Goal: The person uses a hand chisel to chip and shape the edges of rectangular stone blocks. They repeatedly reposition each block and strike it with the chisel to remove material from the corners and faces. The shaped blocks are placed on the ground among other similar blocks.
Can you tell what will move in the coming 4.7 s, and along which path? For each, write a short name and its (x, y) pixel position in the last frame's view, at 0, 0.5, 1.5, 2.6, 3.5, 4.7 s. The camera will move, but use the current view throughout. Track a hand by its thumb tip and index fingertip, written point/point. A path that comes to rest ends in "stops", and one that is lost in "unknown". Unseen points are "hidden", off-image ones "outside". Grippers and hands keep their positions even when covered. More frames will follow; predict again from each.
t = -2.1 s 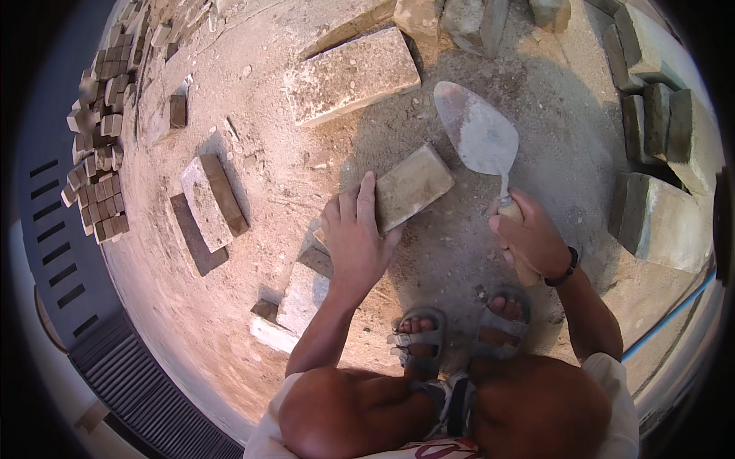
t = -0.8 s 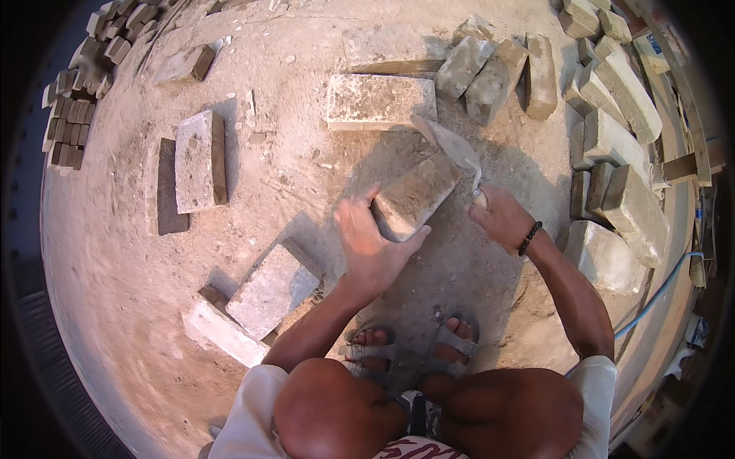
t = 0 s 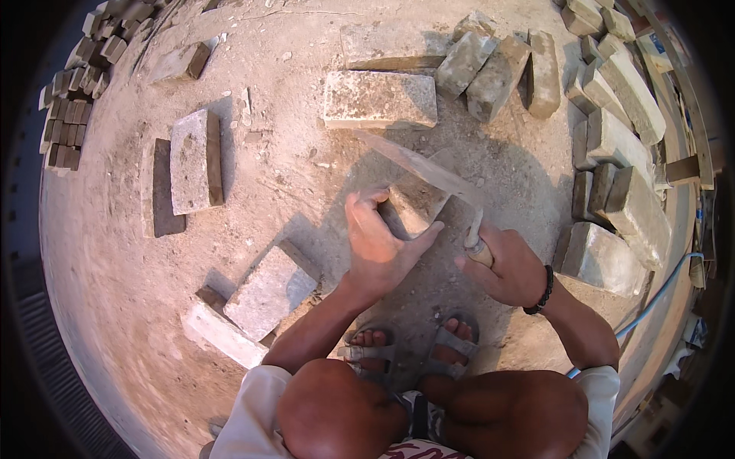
metal trowel with wooden handle: (442, 184) (491, 182) (519, 178) (538, 177) (547, 173) (454, 194)
smooth grey rectangular stone block: (418, 197) (432, 195) (437, 181) (446, 189) (442, 164) (423, 191)
left hand: (431, 227)/(383, 189) (436, 234)/(406, 192) (451, 216)/(412, 170) (417, 230)/(391, 176) (448, 172)/(406, 138) (405, 163)/(384, 149)
right hand: (460, 259)/(468, 238) (496, 233)/(502, 224) (518, 232)/(526, 221) (522, 245)/(533, 231) (533, 241)/(543, 225) (455, 258)/(459, 237)

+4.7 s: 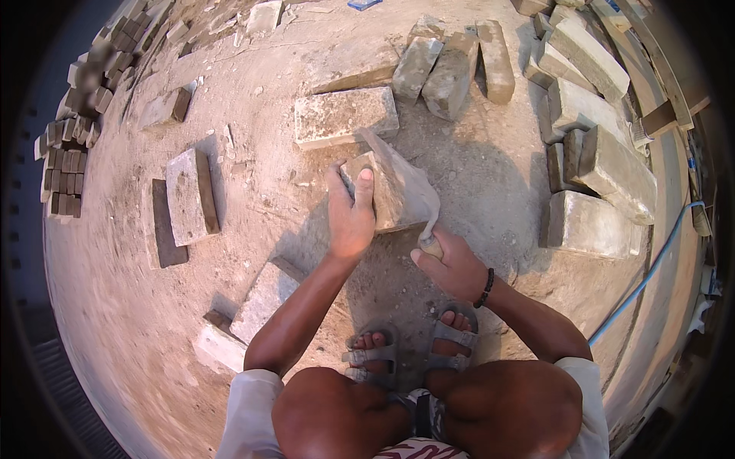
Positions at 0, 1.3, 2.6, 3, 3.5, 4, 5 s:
metal trowel with wooden handle: (411, 189) (426, 158) (431, 205) (391, 238) (387, 181) (408, 176) (388, 179)
smooth grey rectangular stone block: (385, 193) (377, 201) (383, 201) (385, 195) (367, 192) (374, 193) (371, 182)
left hand: (361, 170)/(345, 162) (339, 188)/(323, 176) (344, 189)/(332, 178) (340, 185)/(335, 174) (320, 181)/(324, 170) (333, 180)/(332, 170) (319, 170)/(326, 161)
right hand: (423, 247)/(426, 228) (421, 235)/(423, 223) (421, 275)/(426, 248) (408, 287)/(415, 270) (405, 256)/(415, 240) (417, 229)/(422, 223) (408, 238)/(418, 220)

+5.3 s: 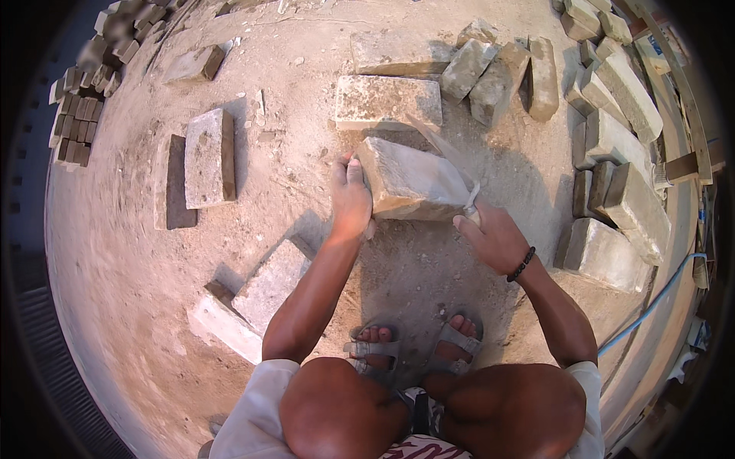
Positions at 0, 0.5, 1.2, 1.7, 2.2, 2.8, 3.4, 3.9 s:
metal trowel with wooden handle: (456, 166) (440, 206) (476, 198) (417, 196) (414, 219) (484, 179) (411, 209) (476, 179)
left hand: (354, 161)/(359, 152) (360, 163)/(365, 151) (347, 156)/(367, 160) (350, 175)/(373, 173) (344, 182)/(370, 179) (341, 185)/(368, 183) (348, 182)/(373, 185) (393, 181)/(366, 167)
right hand: (454, 227)/(462, 217) (448, 262)/(460, 249) (453, 241)/(463, 231) (428, 253)/(440, 238) (432, 263)/(449, 255) (476, 222)/(490, 217) (436, 256)/(448, 249) (467, 225)/(474, 226)

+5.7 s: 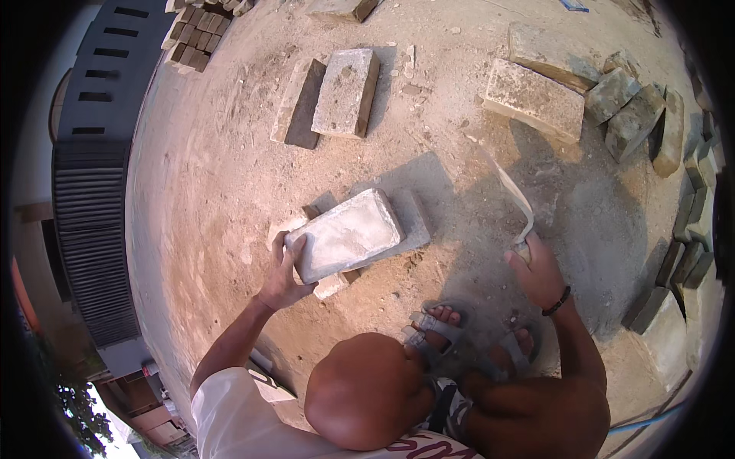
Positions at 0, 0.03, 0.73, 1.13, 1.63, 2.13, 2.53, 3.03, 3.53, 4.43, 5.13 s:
metal trowel with wooden handle: (514, 195) (514, 199) (428, 211) (419, 223) (433, 214) (439, 209) (451, 209) (440, 224) (452, 191) (445, 210) (523, 300)
smooth grey rectangular stone block: (345, 235) (348, 238) (352, 238) (352, 236) (342, 235) (343, 236) (346, 234) (355, 228) (367, 229) (400, 241) hidden
left hand: (318, 286)/(307, 234) (323, 287)/(311, 235) (311, 243)/(293, 233) (318, 247)/(306, 232) (317, 245)/(295, 227) (320, 241)/(295, 219) (333, 248)/(293, 214) (315, 232)/(298, 207) (328, 237)/(317, 227) (365, 282)/(311, 223) (688, 352)/(698, 272)
right hand: (512, 254)/(518, 244) (510, 256)/(516, 246) (417, 270)/(428, 275) (412, 279)/(419, 284) (418, 277)/(422, 282) (431, 274)/(441, 272) (441, 274)/(455, 267) (442, 284)/(453, 275) (458, 238)/(469, 235) (462, 257)/(472, 251) (500, 337)/(502, 334)

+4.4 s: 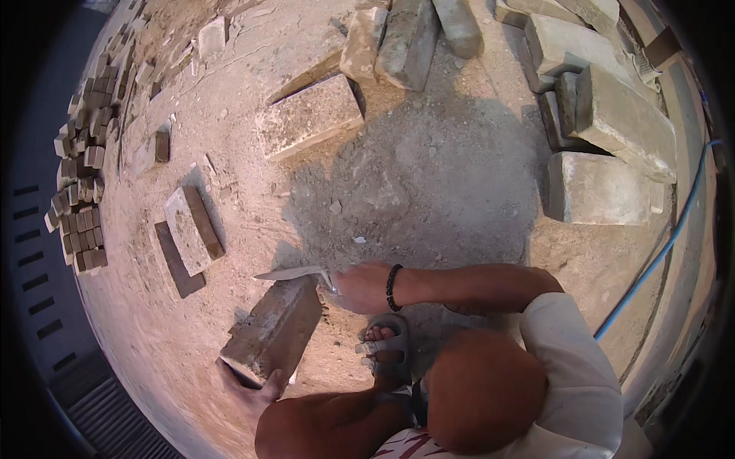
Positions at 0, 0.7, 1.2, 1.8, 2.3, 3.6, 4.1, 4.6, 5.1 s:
metal trowel with wooden handle: (301, 273) (433, 279) (445, 264) (437, 230) (454, 248) (255, 167) (312, 163) (263, 163) (289, 138)
smooth grey rectangular stone block: (273, 330) (668, 276) (629, 194) (619, 191) stops
speckled rectangular stone block: (310, 116) (310, 116) (310, 116) (310, 116) (311, 118) (216, 187) (218, 187) (213, 191) (220, 193)
left hand: (281, 369)/(225, 352) (601, 280)/(557, 152) (579, 234)/(556, 154) (246, 199)/(240, 137) (285, 162)/(283, 104) (233, 213)/(187, 163) (207, 199)/(190, 163) (200, 198)/(185, 172) (206, 205)/(188, 182)
right hand: (341, 298)/(349, 283) (436, 324)/(443, 315) (448, 308)/(453, 300) (444, 280)/(443, 269) (447, 298)/(462, 288) (266, 240)/(284, 226) (306, 205)/(322, 199) (279, 220)/(298, 206) (302, 173)/(320, 166)

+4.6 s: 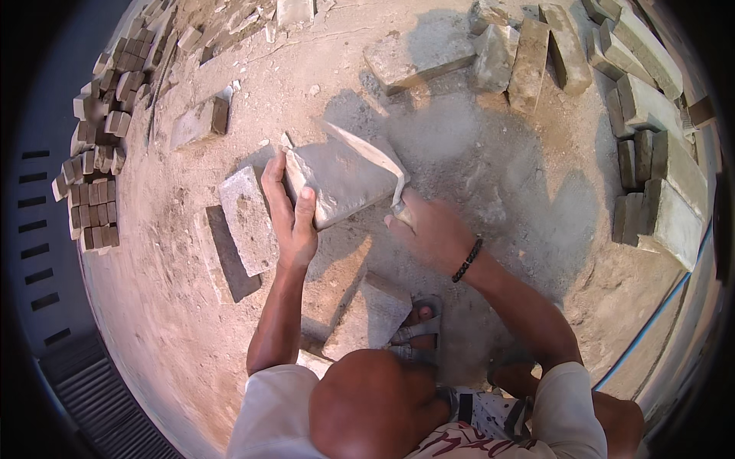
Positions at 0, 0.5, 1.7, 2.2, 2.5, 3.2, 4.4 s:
metal trowel with wooden handle: (376, 157) (405, 136) (419, 159) (402, 155) (402, 157) (401, 142) (370, 205)
left hand: (313, 186)/(281, 151) (318, 197)/(276, 164) (319, 199)/(281, 169) (320, 196)/(282, 169) (309, 204)/(276, 175) (306, 193)/(278, 169) (294, 200)/(285, 180)
right hand: (393, 224)/(408, 211) (420, 176)/(433, 172) (423, 201)/(432, 201) (420, 205)/(429, 196) (414, 205)/(425, 199) (417, 190)/(428, 178) (403, 268)/(412, 249)

